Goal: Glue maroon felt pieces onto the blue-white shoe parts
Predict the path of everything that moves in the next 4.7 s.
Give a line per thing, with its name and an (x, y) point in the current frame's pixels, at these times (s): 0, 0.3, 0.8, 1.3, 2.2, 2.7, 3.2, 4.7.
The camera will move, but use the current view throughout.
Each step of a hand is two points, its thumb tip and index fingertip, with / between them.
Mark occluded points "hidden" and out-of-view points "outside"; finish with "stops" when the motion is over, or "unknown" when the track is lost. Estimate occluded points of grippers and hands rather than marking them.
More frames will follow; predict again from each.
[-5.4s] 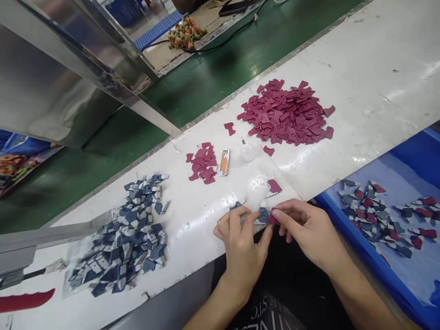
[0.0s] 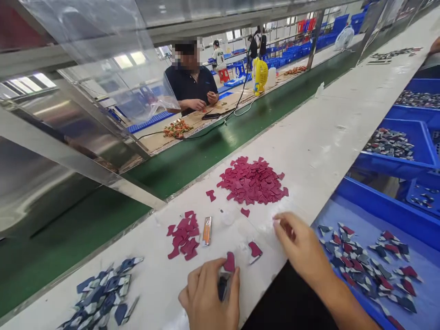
blue-white shoe part: (223, 287) (223, 287) (223, 287) (243, 286) hidden hidden (242, 292) (245, 279)
maroon felt piece: hidden hidden (268, 202) (276, 234) hidden hidden (245, 286) (248, 282)
left hand: (228, 266)/(226, 262) (237, 251)/(233, 248) (228, 301)/(216, 282) (247, 289)/(242, 282) unknown
right hand: (272, 224)/(270, 226) (263, 203)/(261, 198) (270, 208)/(269, 201) (273, 229)/(276, 229) unknown

